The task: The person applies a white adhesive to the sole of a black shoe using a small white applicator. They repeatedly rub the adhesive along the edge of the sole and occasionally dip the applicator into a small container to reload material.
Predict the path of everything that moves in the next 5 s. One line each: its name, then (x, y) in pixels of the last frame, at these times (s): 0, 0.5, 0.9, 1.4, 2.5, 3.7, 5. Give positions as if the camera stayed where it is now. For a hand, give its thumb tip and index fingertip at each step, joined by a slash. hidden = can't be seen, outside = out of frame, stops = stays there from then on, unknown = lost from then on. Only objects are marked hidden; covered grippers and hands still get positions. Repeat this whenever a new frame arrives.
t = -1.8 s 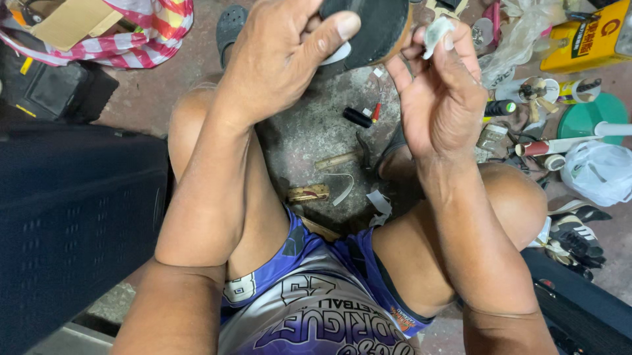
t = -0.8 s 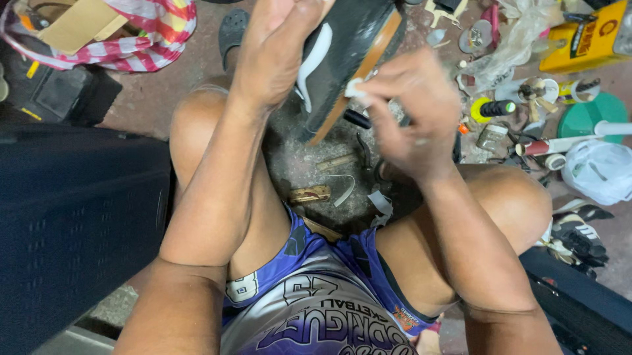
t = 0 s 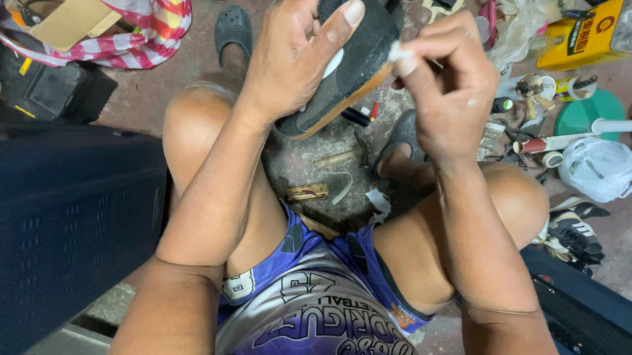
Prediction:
black sneaker with tan sole: (346, 64) (347, 75) (346, 76) (345, 67) (347, 74) (338, 80) (333, 76)
small white applicator wad: (397, 53) (367, 70) (363, 53) (401, 53) (410, 18) (419, 44) (349, 73)
left hand: (354, 13)/(351, 19) (353, 9)/(337, 30) (328, 7)/(339, 18) outside/(308, 1) (350, 32)/(356, 1) (327, 68)/(339, 46) (346, 20)/(350, 3)
right hand: (397, 65)/(401, 60) (377, 65)/(382, 58) (368, 70)/(363, 65) (412, 59)/(408, 55) (413, 33)/(420, 30) (416, 52)/(422, 52) (351, 85)/(352, 82)

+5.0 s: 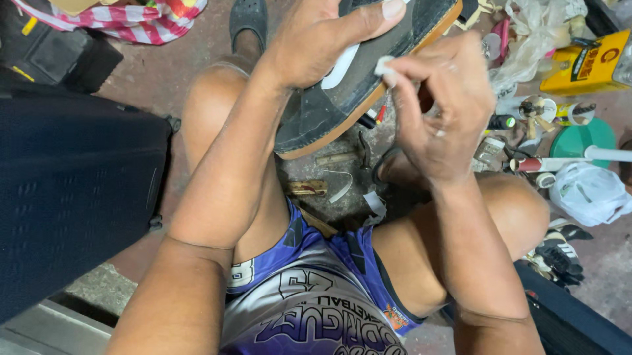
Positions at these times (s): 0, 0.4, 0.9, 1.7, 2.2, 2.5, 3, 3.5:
black sneaker with tan sole: (360, 69) (361, 63) (352, 65) (348, 62) (361, 64) (372, 66) (364, 65) (358, 67)
small white applicator wad: (384, 66) (349, 100) (398, 67) (376, 70) (428, 26) (492, 12) (439, 34) (383, 63)
left hand: (385, 12)/outside (382, 9)/(384, 7) (375, 8)/(385, 9) (363, 6)/(371, 11) (367, 29)/(385, 2) (365, 40)/(386, 17) (375, 36)/(391, 18) (377, 16)/outside
right hand: (383, 79)/(387, 75) (364, 89)/(366, 84) (404, 67)/(405, 68) (385, 74)/(386, 69) (437, 36)/(441, 35) (496, 21)/(496, 26) (455, 36)/(458, 36) (383, 76)/(382, 70)

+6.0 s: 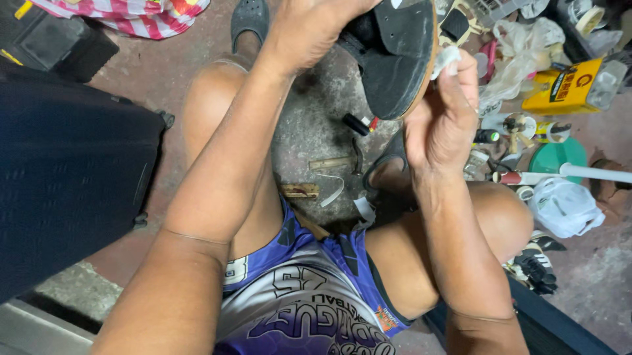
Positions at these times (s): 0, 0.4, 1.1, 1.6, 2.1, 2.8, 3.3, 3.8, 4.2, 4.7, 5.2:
black sneaker with tan sole: (395, 49) (381, 46) (353, 57) (360, 64) (370, 65) (355, 69) (360, 62) (364, 56) (359, 49) (355, 58) (358, 50)
small white applicator wad: (445, 59) (416, 82) (414, 86) (354, 108) (435, 51) (356, 100) (356, 89) (406, 59) (430, 62) (404, 53) (468, 50)
left hand: (368, 1)/outside outside outside (372, 7)/outside (361, 25)/(393, 5) (377, 17)/outside unknown
right hand: (450, 70)/(443, 59) (422, 83)/(419, 80) (411, 91)/(419, 92) (364, 96)/(367, 93) (428, 59)/(434, 59) (366, 94)/(373, 94) (354, 87)/(361, 91) (414, 61)/(417, 63) (425, 68)/(433, 69) (410, 50)/(412, 59) (478, 59)/(472, 56)

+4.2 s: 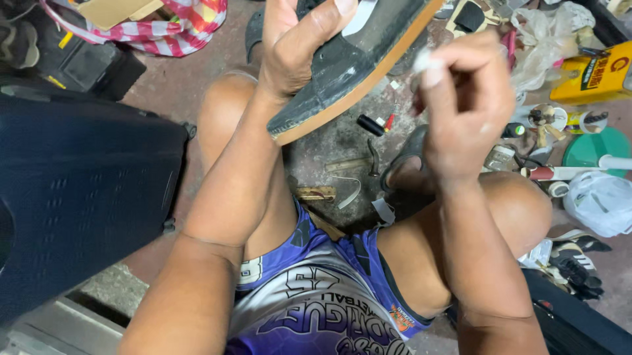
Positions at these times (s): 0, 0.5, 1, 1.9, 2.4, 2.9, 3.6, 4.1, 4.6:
small white applicator wad: (425, 61) (400, 55) (465, 48) (625, 137) (475, 157) (460, 140) (458, 138) (463, 115) (445, 120)
small clear glass bottle: hidden hidden hidden (419, 78) (419, 78) (419, 78) (414, 88) (431, 114) (429, 119)
left hand: (333, 12)/(339, 6) (346, 24)/(356, 13) (344, 21)/(362, 10) unknown
right hand: (420, 68)/(428, 68) (405, 52)/(408, 60) (475, 56)/(470, 53) (620, 146)/(609, 154) (480, 158)/(479, 158) (465, 144)/(465, 142) (462, 140)/(462, 138) (465, 116)/(466, 116) (449, 120)/(449, 120)

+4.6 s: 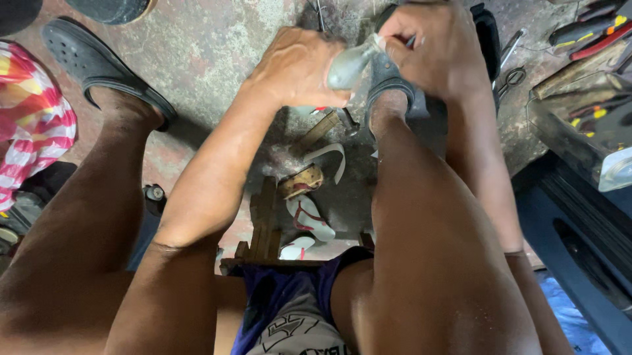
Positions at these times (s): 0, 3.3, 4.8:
small white applicator wad: (378, 42) hidden outside
small clear glass bottle: (348, 67) outside hidden

